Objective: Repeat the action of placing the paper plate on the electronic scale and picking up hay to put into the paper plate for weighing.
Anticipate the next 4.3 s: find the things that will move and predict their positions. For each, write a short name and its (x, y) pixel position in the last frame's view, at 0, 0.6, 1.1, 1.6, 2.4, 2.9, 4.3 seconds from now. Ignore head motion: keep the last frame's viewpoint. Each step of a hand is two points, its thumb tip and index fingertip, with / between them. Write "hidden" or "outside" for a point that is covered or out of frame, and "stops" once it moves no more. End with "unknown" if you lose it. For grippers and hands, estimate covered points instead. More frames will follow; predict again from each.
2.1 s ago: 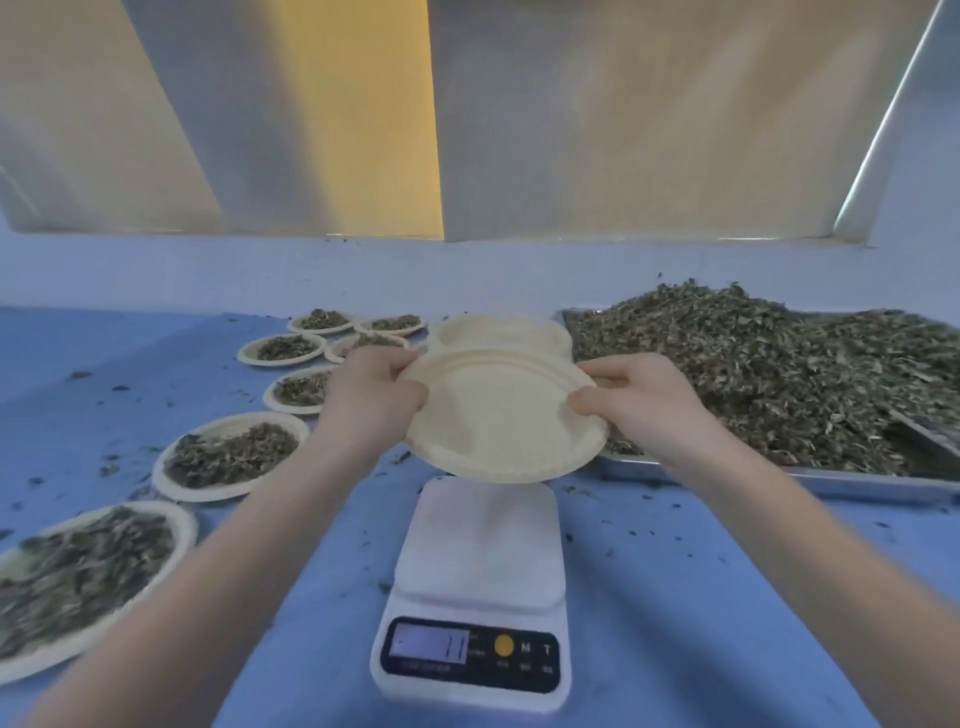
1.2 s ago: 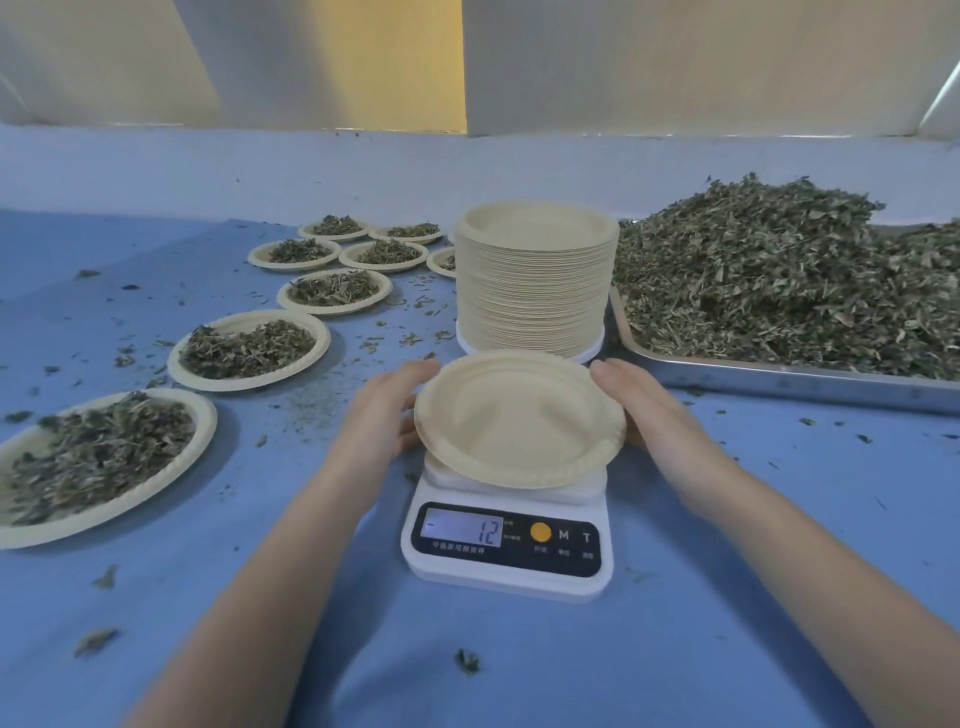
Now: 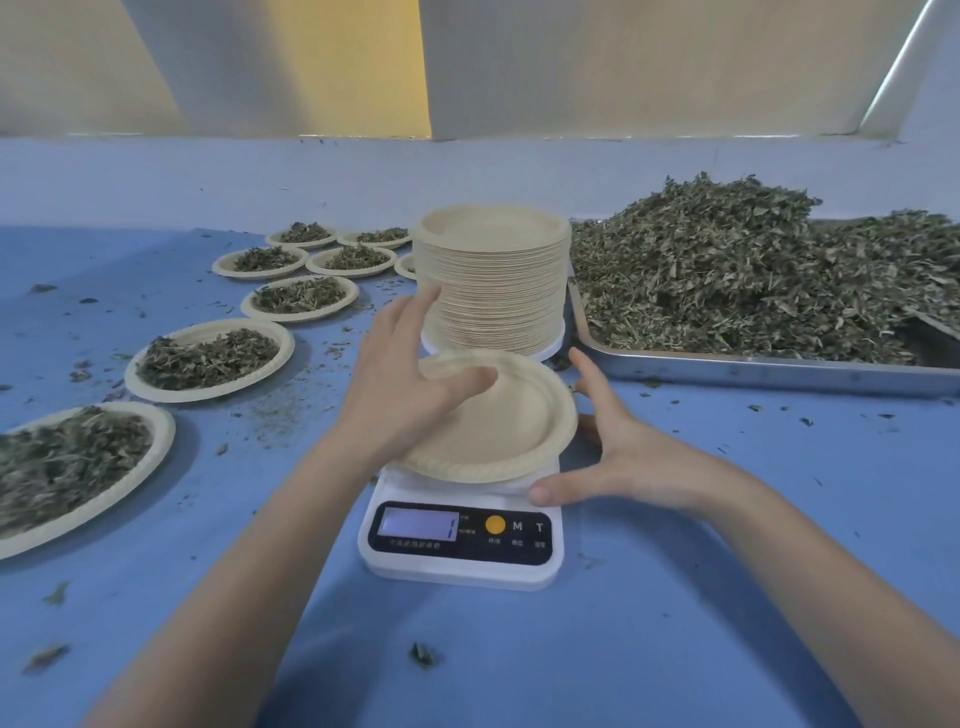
handful of dried hay: hidden hidden hidden hidden (702, 345) (677, 345) (648, 186)
left hand: (494, 369)/(447, 274) (529, 374)/(485, 267) (522, 375)/(478, 268) (616, 368)/(618, 257) (702, 359)/(695, 302) (664, 359)/(667, 297) (639, 206)/(655, 170)
right hand: (526, 502)/(566, 343) (527, 532)/(555, 360) (528, 528)/(577, 352) (602, 420)/(644, 274) (738, 364)/(721, 305) (713, 362)/(696, 296) (633, 215)/(625, 176)

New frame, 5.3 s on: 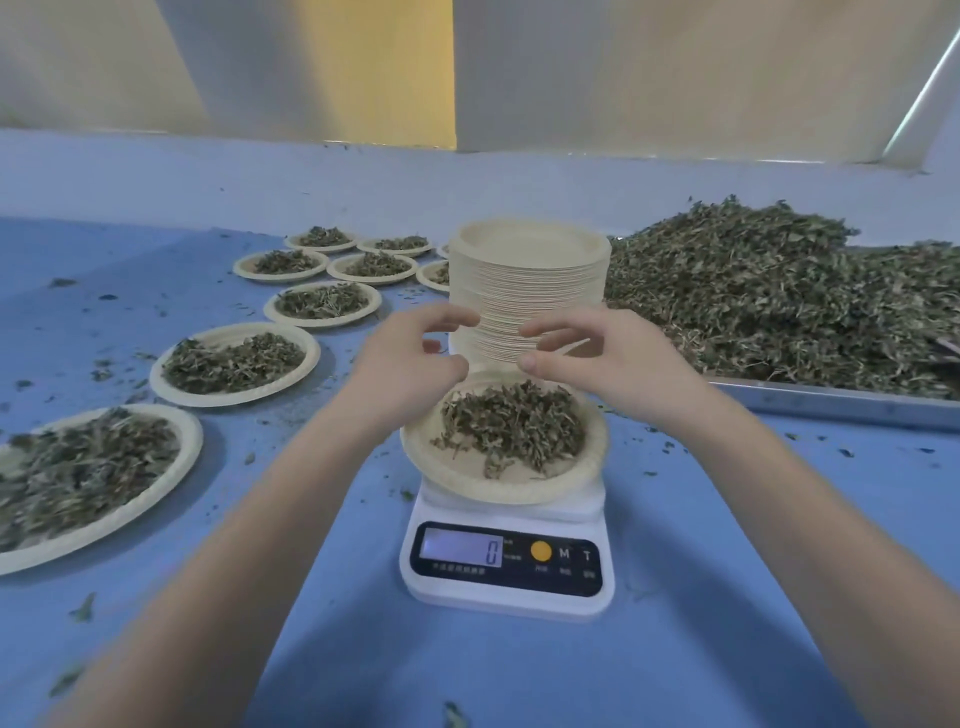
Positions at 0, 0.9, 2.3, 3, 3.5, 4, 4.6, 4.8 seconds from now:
left hand: (458, 359)/(484, 306) (621, 330)/(646, 304) (397, 354)/(451, 327) (419, 382)/(426, 354) (427, 388)/(427, 361) (417, 376)/(416, 356) (427, 384)/(426, 363) (431, 384)/(430, 364)
right hand: (514, 358)/(512, 330) (629, 351)/(621, 330) (517, 395)/(499, 354) (536, 358)/(523, 344) (537, 366)/(532, 350) (616, 322)/(628, 329) (628, 339)/(617, 328) (600, 351)/(593, 332)

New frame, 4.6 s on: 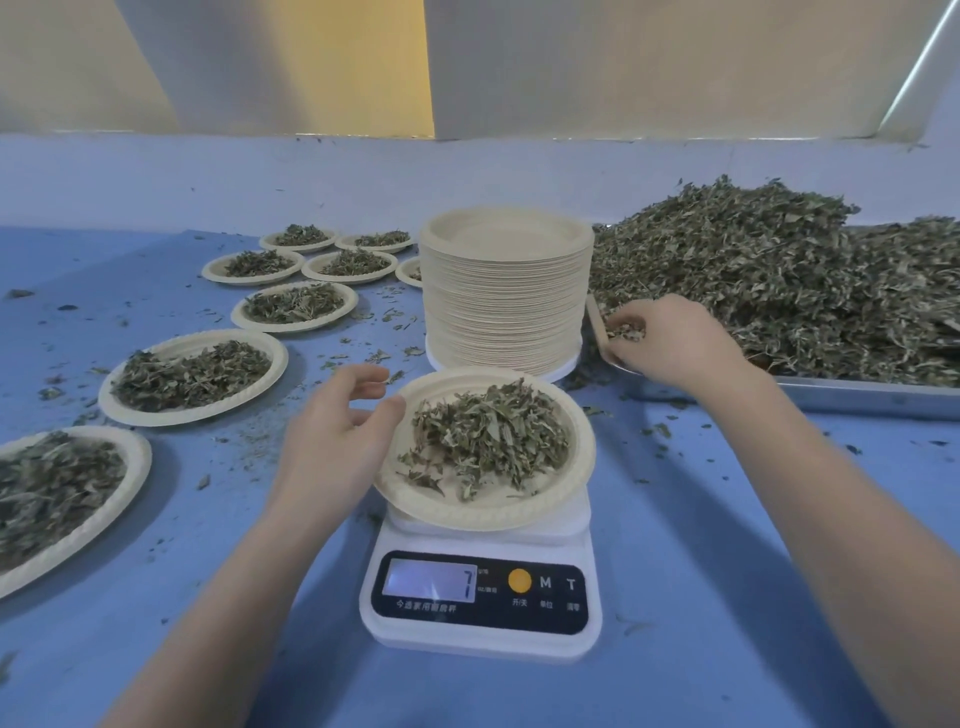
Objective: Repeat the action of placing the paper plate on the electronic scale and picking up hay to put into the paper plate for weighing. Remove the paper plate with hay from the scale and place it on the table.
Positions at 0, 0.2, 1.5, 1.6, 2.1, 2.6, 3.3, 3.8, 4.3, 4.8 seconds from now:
beige paper plate: (483, 449) (483, 449) (222, 297) (189, 289) (131, 304) (166, 305) stops
beige paper plate: (507, 236) (507, 236) (507, 236) (507, 236) (507, 236) (507, 236) (507, 236) (510, 241) (524, 185) (495, 395)
handful of dried hay: (487, 437) (487, 437) (240, 290) (206, 282) (140, 299) (175, 298) stops
left hand: (395, 393)/(394, 369) (398, 393)/(398, 371) (117, 308)/(99, 287) (92, 306)/(60, 294) (79, 321)/(63, 326) (150, 314)/(145, 320) (337, 173)/(355, 177) (435, 232)/(435, 230) (416, 172)/(430, 154) (398, 392)/(412, 390)
right hand: (617, 334)/(605, 322) (585, 349)/(577, 328) (315, 328)/(329, 288) (286, 316)/(297, 287) (221, 287)/(231, 271) (235, 281)/(242, 263) (348, 140)/(341, 109) (569, 242)/(570, 247) (619, 169)/(606, 169) (595, 380)/(556, 354)

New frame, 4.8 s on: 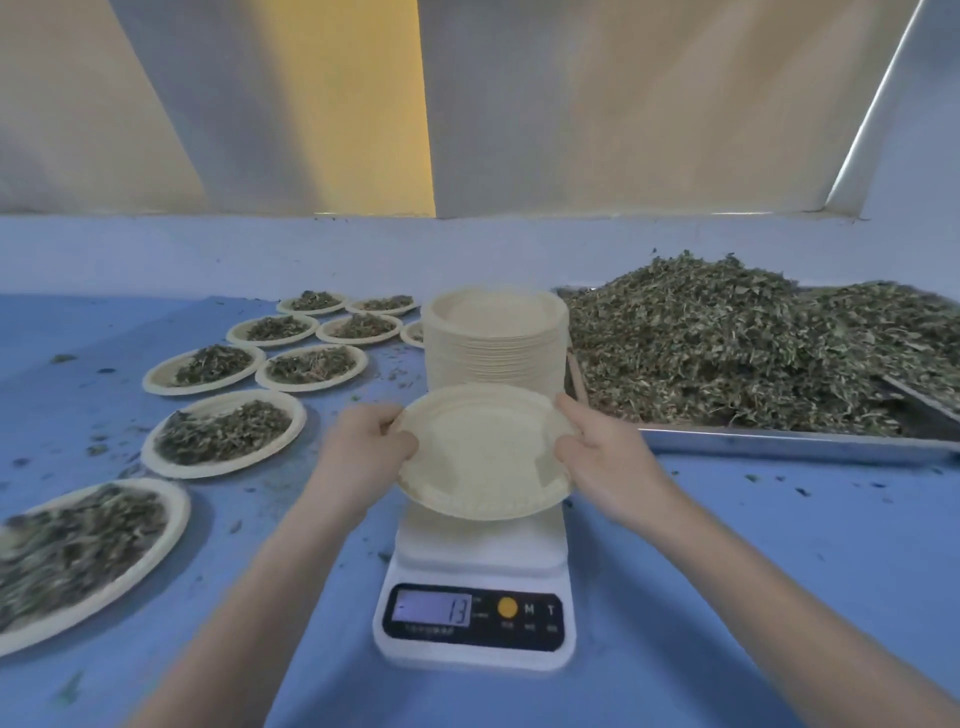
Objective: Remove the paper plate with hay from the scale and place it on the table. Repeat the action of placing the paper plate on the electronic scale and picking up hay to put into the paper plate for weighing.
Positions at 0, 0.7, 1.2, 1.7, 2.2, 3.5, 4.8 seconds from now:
beige paper plate: (485, 450) (484, 495) stops
handful of dried hay: hidden hidden hidden hidden (686, 406) (667, 329) (486, 479)
left hand: (403, 449)/(415, 446) (415, 459)/(388, 447) (421, 460)/(385, 436) (598, 434)/(604, 357) (634, 418)/(628, 402) (645, 347)/(645, 307) (411, 431)/(454, 394)
right hand: (567, 437)/(535, 415) (543, 452)/(561, 409) (552, 449)/(564, 409) (575, 411)/(578, 353) (738, 430)/(764, 421) (648, 349)/(662, 307) (497, 486)/(473, 410)

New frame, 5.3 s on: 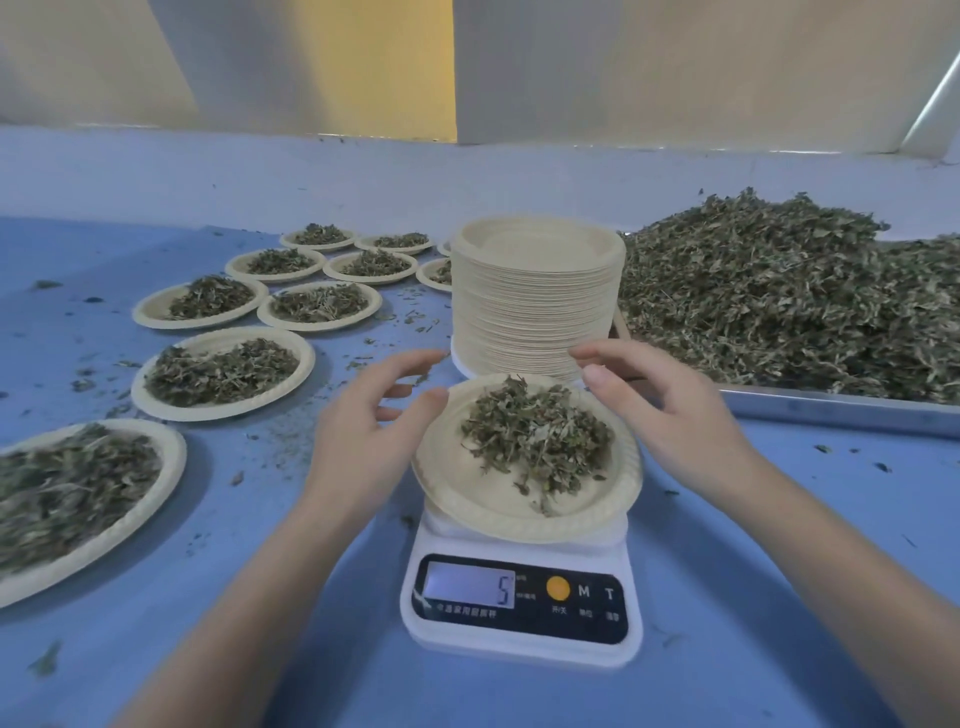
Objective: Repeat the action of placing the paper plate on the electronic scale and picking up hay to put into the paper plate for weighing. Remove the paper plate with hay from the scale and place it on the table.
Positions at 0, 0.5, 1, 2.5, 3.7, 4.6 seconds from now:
beige paper plate: (526, 458) (526, 458) (526, 458) (526, 458) (105, 327) (82, 365)
handful of dried hay: (535, 434) (535, 434) (535, 434) (535, 434) (94, 312) (78, 358)
left hand: (439, 384)/(449, 350) (503, 381)/(515, 342) (492, 361)/(507, 327) (465, 371)/(472, 353) outside outside
right hand: (593, 370)/(567, 349) (652, 347)/(640, 327) (646, 354)/(646, 359) (572, 382)/(548, 329) (241, 321)/(255, 286) (148, 320)/(168, 297)

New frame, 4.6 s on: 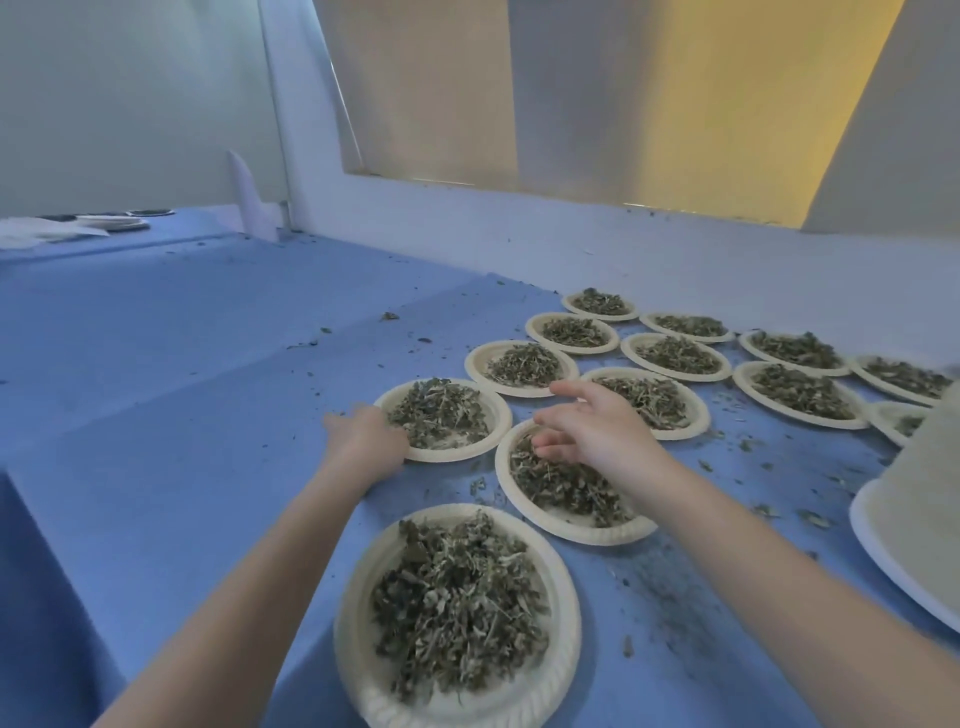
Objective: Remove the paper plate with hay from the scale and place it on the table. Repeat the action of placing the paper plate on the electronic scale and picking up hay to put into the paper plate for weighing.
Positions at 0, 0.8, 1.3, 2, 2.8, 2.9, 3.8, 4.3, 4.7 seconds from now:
left hand: (388, 427)/(380, 438) outside outside/(954, 377) outside outside/(865, 630) outside/(868, 626) outside/(890, 618) outside/(882, 616) outside
right hand: (540, 416)/(546, 387) outside outside outside outside outside outside outside outside

